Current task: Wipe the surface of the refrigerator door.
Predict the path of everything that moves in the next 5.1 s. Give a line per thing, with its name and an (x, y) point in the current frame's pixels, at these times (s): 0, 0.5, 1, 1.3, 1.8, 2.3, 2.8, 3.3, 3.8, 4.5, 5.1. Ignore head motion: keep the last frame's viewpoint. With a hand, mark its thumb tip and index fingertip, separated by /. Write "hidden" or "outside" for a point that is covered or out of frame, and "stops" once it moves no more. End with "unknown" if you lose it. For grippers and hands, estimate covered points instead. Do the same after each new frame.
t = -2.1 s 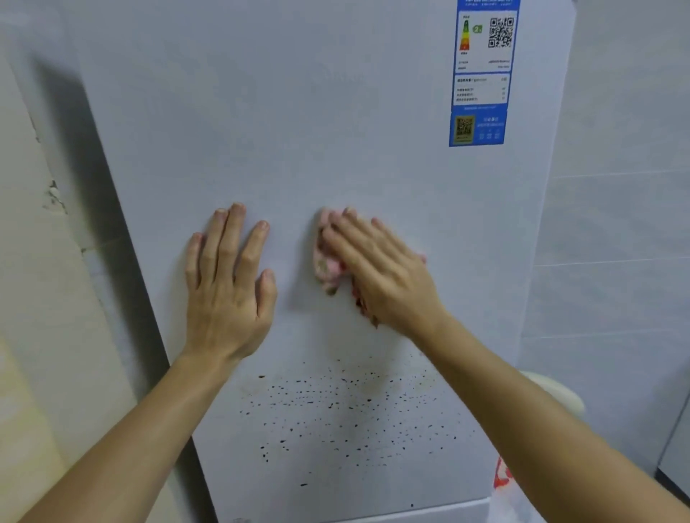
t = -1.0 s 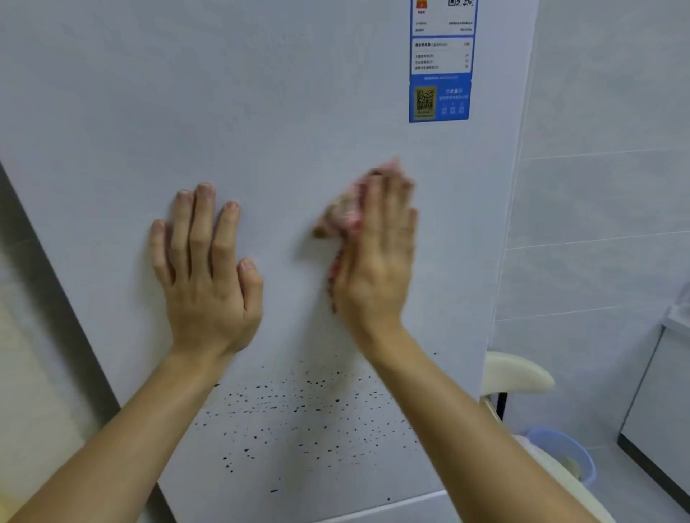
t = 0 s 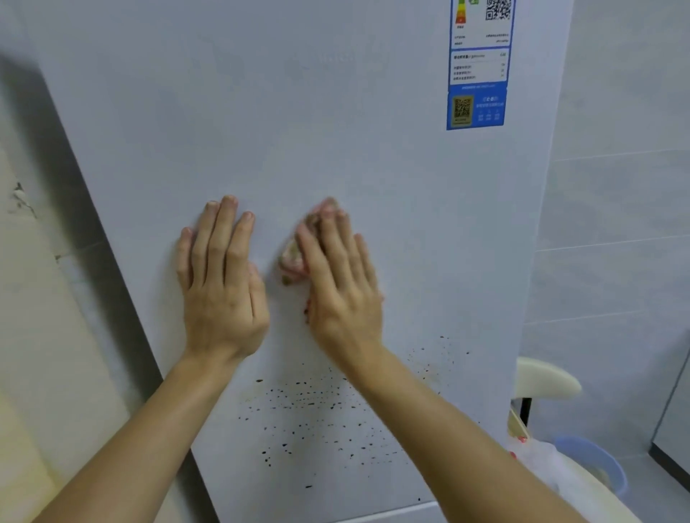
pink floral cleaning cloth: (306, 250) (472, 250) (285, 285) (371, 277) (360, 218) (343, 220) (174, 333) (182, 217) (200, 428) (203, 387) (190, 306)
left hand: (239, 261)/(235, 211) (252, 265)/(236, 215) (240, 268)/(235, 217) (242, 267)/(236, 217) (239, 269)/(235, 218) (175, 281)/(163, 229) (104, 298)/(79, 247) (91, 305)/(42, 255) (101, 317)/(41, 275) (84, 318)/(52, 284) (88, 324)/(55, 290)
right hand: (328, 273)/(311, 228) (484, 250)/(495, 210) (308, 298)/(293, 258) (386, 288)/(375, 244) (372, 230)/(387, 187) (363, 222)/(353, 171) (208, 326)/(171, 297) (226, 210)/(177, 164) (225, 421)/(189, 405) (236, 396)/(193, 374) (229, 295)/(189, 268)

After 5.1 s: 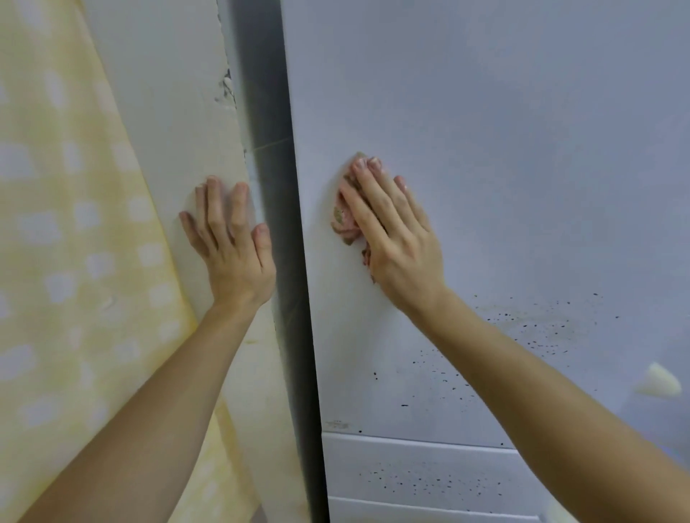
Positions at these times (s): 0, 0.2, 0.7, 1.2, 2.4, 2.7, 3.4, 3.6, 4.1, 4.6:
pink floral cleaning cloth: (354, 216) (334, 303) (440, 235) (423, 367) (617, 231) (564, 296) (664, 252) (587, 350) (680, 276) (649, 294)
left hand: (251, 221)/(231, 184) (252, 221)/(232, 185) (250, 220)/(231, 184) (287, 237)/(272, 196) (420, 234)/(414, 181) (423, 234)/(412, 182) (430, 236)/(417, 185) stops
right hand: (390, 211)/(361, 176) (351, 300)/(325, 276) (453, 234)/(432, 206) (440, 362)/(407, 347) (644, 228)/(629, 188) (580, 302)/(580, 262) (656, 273)/outside (594, 361)/(592, 324) (674, 284)/outside (644, 297)/outside

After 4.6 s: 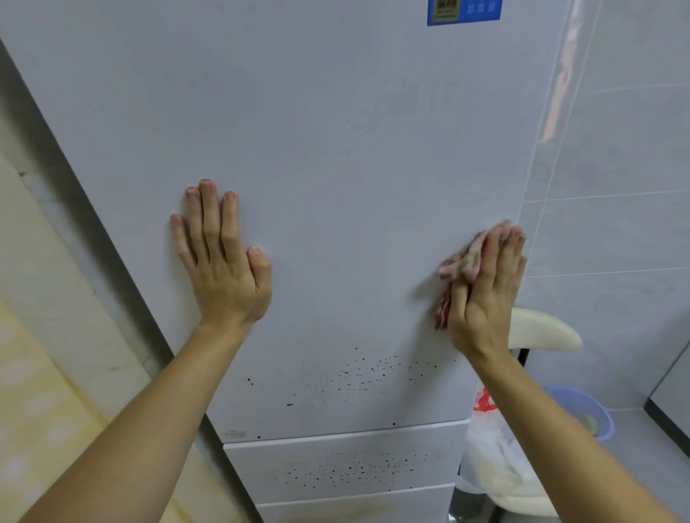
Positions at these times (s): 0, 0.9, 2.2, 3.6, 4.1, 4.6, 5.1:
pink floral cleaning cloth: (468, 267) (387, 205) (385, 144) (188, 267) (383, 187) (146, 249) (186, 359)
left hand: (245, 238)/(221, 192) (244, 239)/(221, 193) (171, 252)/(133, 205) (160, 256)/(119, 207) (159, 264)/(120, 213) (119, 283)/(77, 237) (133, 337)/(153, 317)
right hand: (465, 271)/(500, 230) (382, 215)/(403, 169) (388, 146)/(424, 91) (214, 273)/(186, 235) (394, 195)/(418, 143) (188, 252)/(151, 211) (214, 355)/(172, 319)

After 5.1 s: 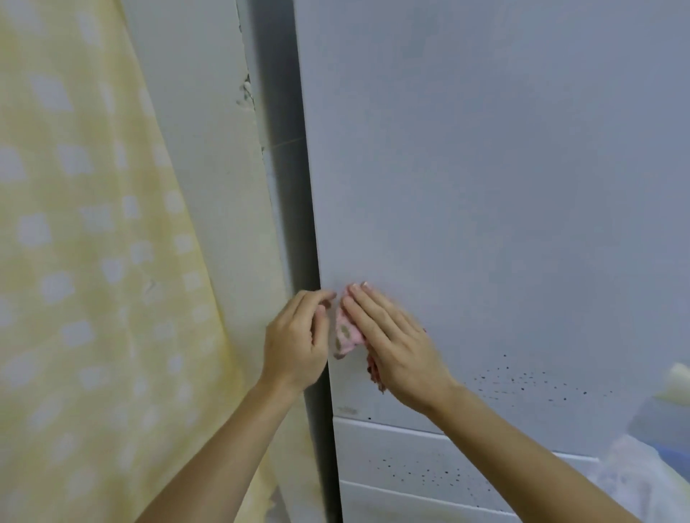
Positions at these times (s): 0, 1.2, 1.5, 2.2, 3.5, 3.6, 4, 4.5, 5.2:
pink floral cleaning cloth: (356, 332) (393, 417) (399, 416) (405, 444) (464, 406) (458, 400) (467, 410) (489, 415) (409, 320)
left hand: (317, 303)/(327, 289) (377, 393)/(372, 377) (375, 394)/(359, 368) (389, 435)/(417, 411) (468, 395)/(470, 381) (468, 426)/(473, 393) (476, 385)/(490, 393) (462, 385)/(482, 401) (272, 297)/(251, 272)
right hand: (375, 333)/(353, 293) (427, 407)/(413, 394) (423, 399)/(422, 395) (420, 404)/(413, 401) (467, 397)/(489, 383) (468, 401)/(489, 373) (484, 403)/(485, 371) (512, 403)/(495, 377) (398, 312)/(432, 285)

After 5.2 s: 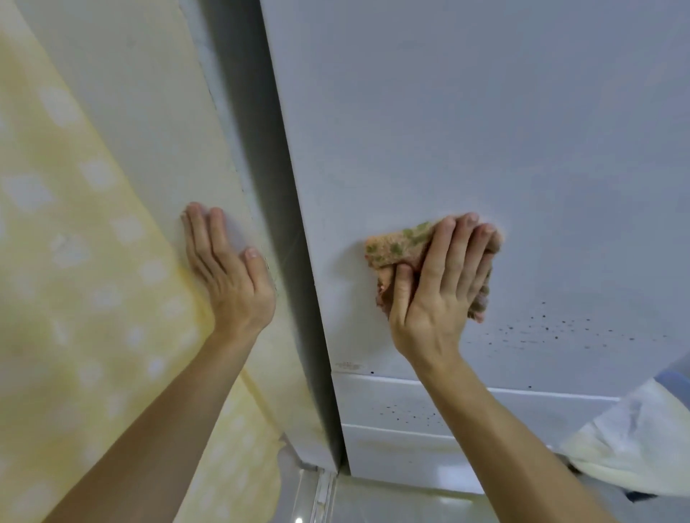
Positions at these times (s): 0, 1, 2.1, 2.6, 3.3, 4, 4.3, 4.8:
pink floral cleaning cloth: (429, 267) (404, 285) (356, 283) (363, 336) (362, 313) (354, 343) (360, 359) (388, 338)
left hand: (242, 246)/(207, 214) (281, 280)/(257, 247) (277, 281)/(258, 248) (284, 290)/(253, 256) (275, 297)/(256, 267) (275, 294)/(258, 269) (275, 295)/(259, 270) (322, 329)/(309, 303)
right hand: (411, 258)/(464, 218) (362, 292)/(373, 248) (324, 286)/(340, 250) (330, 337)/(342, 311) (326, 318)/(340, 287) (330, 343)/(338, 323) (338, 360)/(343, 341) (360, 338)/(375, 315)

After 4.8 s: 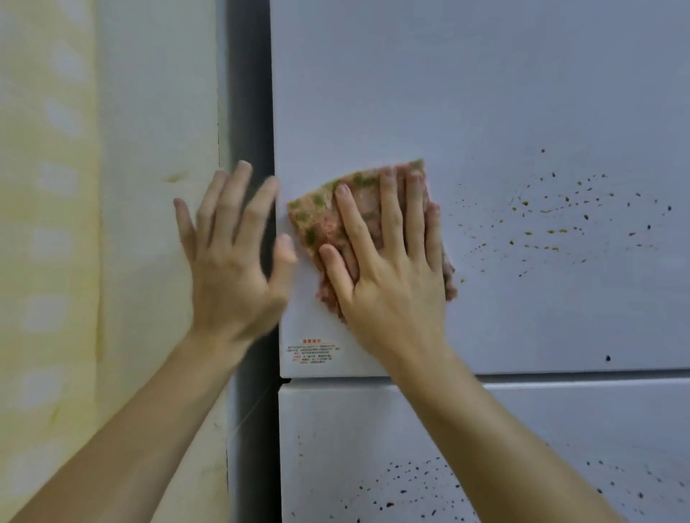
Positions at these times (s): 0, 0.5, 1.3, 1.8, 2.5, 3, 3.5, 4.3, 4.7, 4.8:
pink floral cleaning cloth: (372, 237) (388, 237) (370, 208) (377, 251) (369, 301) (357, 328) (420, 351) (409, 351) (386, 281) (387, 290)
left hand: (276, 232)/(265, 177) (328, 258)/(306, 202) (315, 260)/(291, 206) (336, 234)/(293, 190) (325, 201)/(331, 164) (321, 224)/(336, 206) (352, 285)/(360, 278) (350, 297)/(360, 298) (350, 228)/(341, 241) (351, 230)/(341, 242)
right hand: (332, 239)/(352, 183) (339, 249)/(375, 193) (324, 212)/(358, 154) (381, 217)/(380, 188) (422, 212)/(456, 167) (397, 293)/(398, 341) (442, 263)/(450, 249) (438, 269)/(435, 251) (415, 263)/(422, 238) (426, 294)/(407, 276)

